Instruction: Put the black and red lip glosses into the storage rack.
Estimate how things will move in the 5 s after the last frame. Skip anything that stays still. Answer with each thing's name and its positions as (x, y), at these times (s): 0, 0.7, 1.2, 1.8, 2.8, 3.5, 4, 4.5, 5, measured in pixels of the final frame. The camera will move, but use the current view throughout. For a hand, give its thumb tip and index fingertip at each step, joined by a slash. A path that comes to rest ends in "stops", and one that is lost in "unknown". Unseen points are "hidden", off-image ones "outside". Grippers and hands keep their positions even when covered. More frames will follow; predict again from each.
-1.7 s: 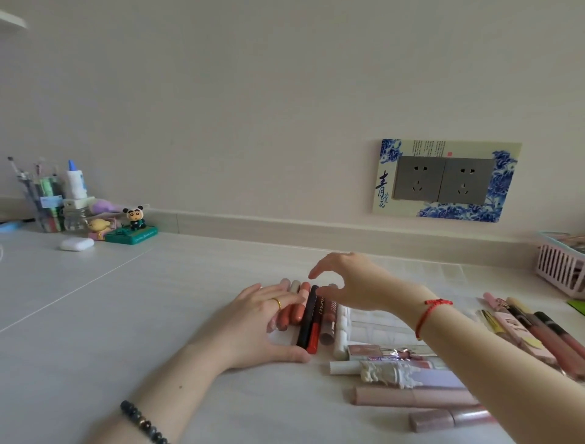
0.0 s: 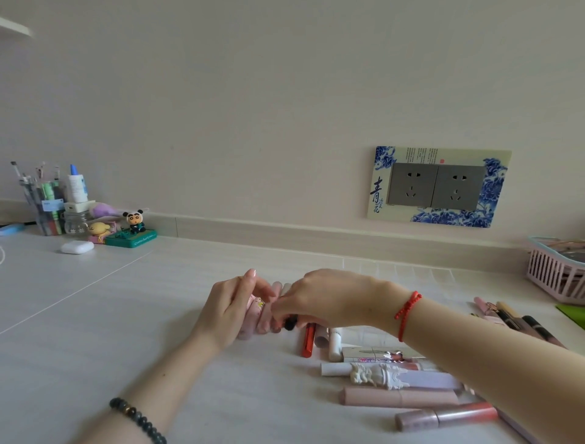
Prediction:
black Colorkey lip gloss: (291, 321) (361, 212) (355, 236) (354, 250) stops
red Colorkey lip gloss: (309, 336) (309, 336) (309, 336) (309, 336) (309, 336) (309, 336) (309, 336) (309, 336) (300, 327)
left hand: (248, 265)/(270, 298) (356, 238)/(359, 229) (356, 248)/(359, 241) (362, 257)/(360, 251) (362, 257)/(359, 251) (362, 260)/(354, 242) (308, 269)/(317, 267) (312, 297)/(326, 284) (316, 305)/(324, 290)
right hand: (285, 324)/(274, 321) (369, 184)/(372, 173) (357, 208)/(358, 199) (357, 227)/(354, 212) (352, 230)/(350, 214) (350, 224)/(355, 208) (329, 256)/(325, 239) (317, 325)/(306, 309) (348, 288)/(341, 278)

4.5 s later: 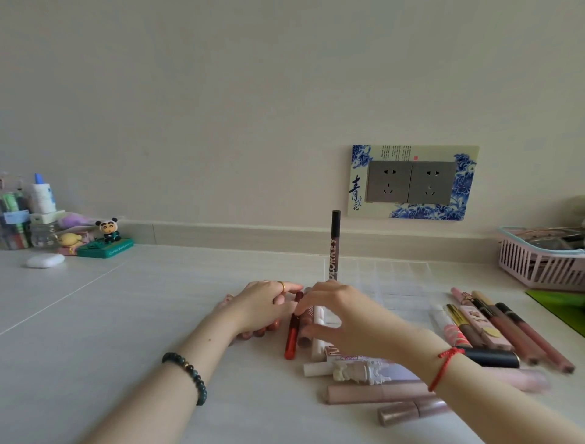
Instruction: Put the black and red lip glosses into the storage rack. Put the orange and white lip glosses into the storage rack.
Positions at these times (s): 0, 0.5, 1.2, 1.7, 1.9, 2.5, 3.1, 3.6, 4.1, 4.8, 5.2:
red Colorkey lip gloss: (294, 326) (284, 329) (294, 296) (319, 237) (335, 240) (367, 212) (354, 246) stops
left hand: (293, 298)/(308, 284) (299, 306)/(306, 290) (299, 276)/(304, 263) (301, 233)/(301, 230) (318, 248)/(314, 239) (335, 200)/(318, 189) (360, 256)/(348, 234) (355, 257)/(348, 234) (354, 259)/(348, 236) (362, 232)/(331, 210) (396, 205)/(365, 177)
right hand: (299, 326)/(287, 310) (328, 287)/(321, 277) (337, 278)/(328, 269) (337, 266)/(336, 235) (359, 236)/(360, 228) (370, 189)/(373, 174) (351, 224)/(352, 211) (348, 230)/(349, 214) (347, 236)/(348, 218) (384, 219)/(388, 198) (486, 256)/(483, 235)

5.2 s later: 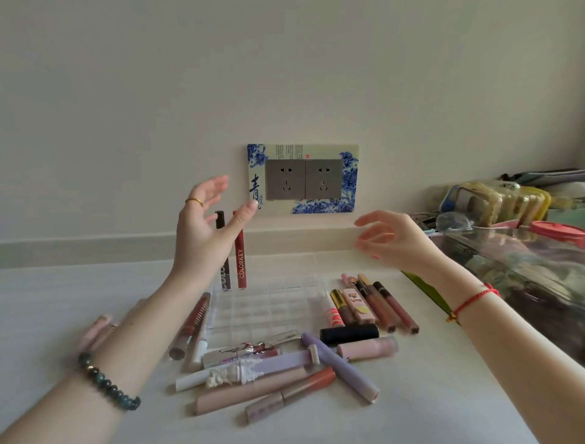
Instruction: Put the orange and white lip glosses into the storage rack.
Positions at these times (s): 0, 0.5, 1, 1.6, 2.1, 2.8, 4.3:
orange lip gloss: (378, 298) (378, 298) (378, 298) (384, 300) (369, 242) (275, 214) (258, 248)
left hand: (255, 202)/(231, 176) (388, 313)/(353, 255) (404, 324)/(361, 269) (405, 320)/(364, 273) (386, 277)/(370, 262) (243, 230)/(252, 234) (221, 281)/(216, 273)
right hand: (353, 243)/(352, 224) (371, 270)/(370, 259) (360, 276)/(356, 268) (365, 262)/(362, 262) (363, 208)/(362, 194) (274, 199)/(277, 165) (253, 241)/(256, 211)

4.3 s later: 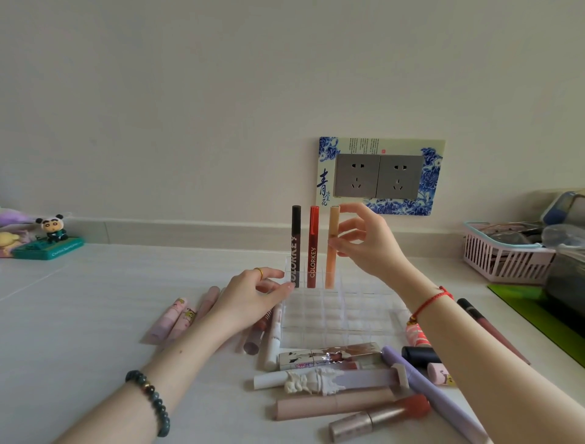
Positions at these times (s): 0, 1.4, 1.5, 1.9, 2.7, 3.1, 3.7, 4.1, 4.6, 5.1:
slim white and pink lip gloss: (282, 379) (282, 379) (282, 379) (288, 370) (330, 282) (372, 217) (355, 242) (353, 251) stops
left hand: (292, 278)/(286, 269) (278, 389)/(275, 364) (278, 399)/(274, 375) (275, 369)/(273, 354) (324, 246)/(331, 231) (275, 257)/(281, 249) (293, 313)/(286, 273) unknown
right hand: (327, 240)/(332, 208) (326, 350)/(311, 321) (322, 364)/(305, 335) (325, 381)/(306, 349) (315, 275)/(314, 265) (366, 210)/(370, 202) (348, 233)/(351, 225) (345, 244)/(348, 234) (346, 249)/(347, 236) (356, 223)/(377, 184)

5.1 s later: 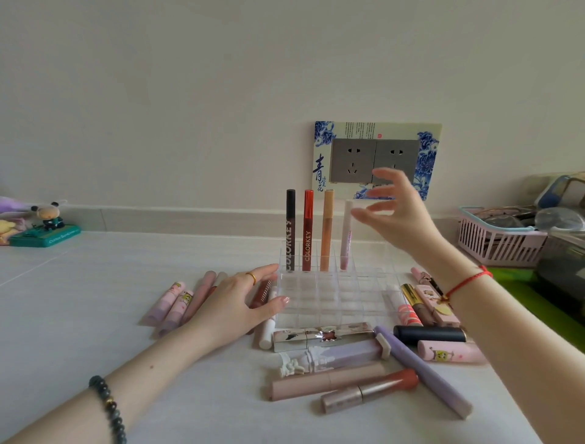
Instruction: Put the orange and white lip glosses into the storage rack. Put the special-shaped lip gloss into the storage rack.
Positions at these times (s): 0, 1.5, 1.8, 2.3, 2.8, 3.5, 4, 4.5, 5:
lavender lip gloss with sculpted white cap: (334, 356) (334, 314) (350, 281) (375, 256) (398, 187) (367, 221) (364, 234) stops
left hand: (288, 297)/(283, 260) (308, 334)/(304, 284) (338, 277)/(335, 257) (372, 229)/(375, 213) (272, 222)/(276, 217) (285, 262)/(282, 253) (285, 262)/(282, 253) (286, 264)/(282, 253) (278, 264)/(277, 249)
right hand: (350, 207)/(371, 167) (342, 315)/(326, 300) (353, 285)/(342, 272) (375, 267)/(364, 245) (388, 201)/(392, 184) (360, 228)/(363, 213) (359, 240)/(361, 223) (356, 243)/(360, 217) (389, 216)/(404, 184)

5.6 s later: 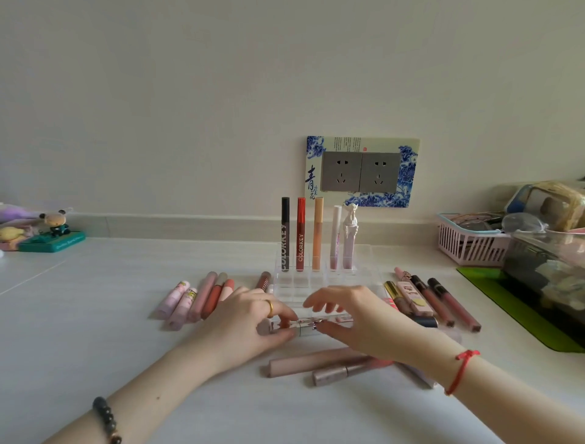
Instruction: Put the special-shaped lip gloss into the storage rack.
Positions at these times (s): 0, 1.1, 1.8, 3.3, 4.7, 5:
slim white and pink lip gloss: (335, 237) (335, 237) (335, 237) (335, 237) (327, 211) (296, 224)
shiny silver square lip gloss: (312, 324) (335, 299) (379, 213) (364, 236) stops
left hand: (297, 331)/(298, 319) (321, 282)/(328, 257) (277, 266)/(269, 242) (279, 271)/(275, 246) stops
right hand: (311, 321)/(297, 300) (324, 303)/(317, 288) (370, 215)/(377, 203) (368, 215)/(377, 195) (324, 187)/(327, 181) (297, 198)/(300, 196)

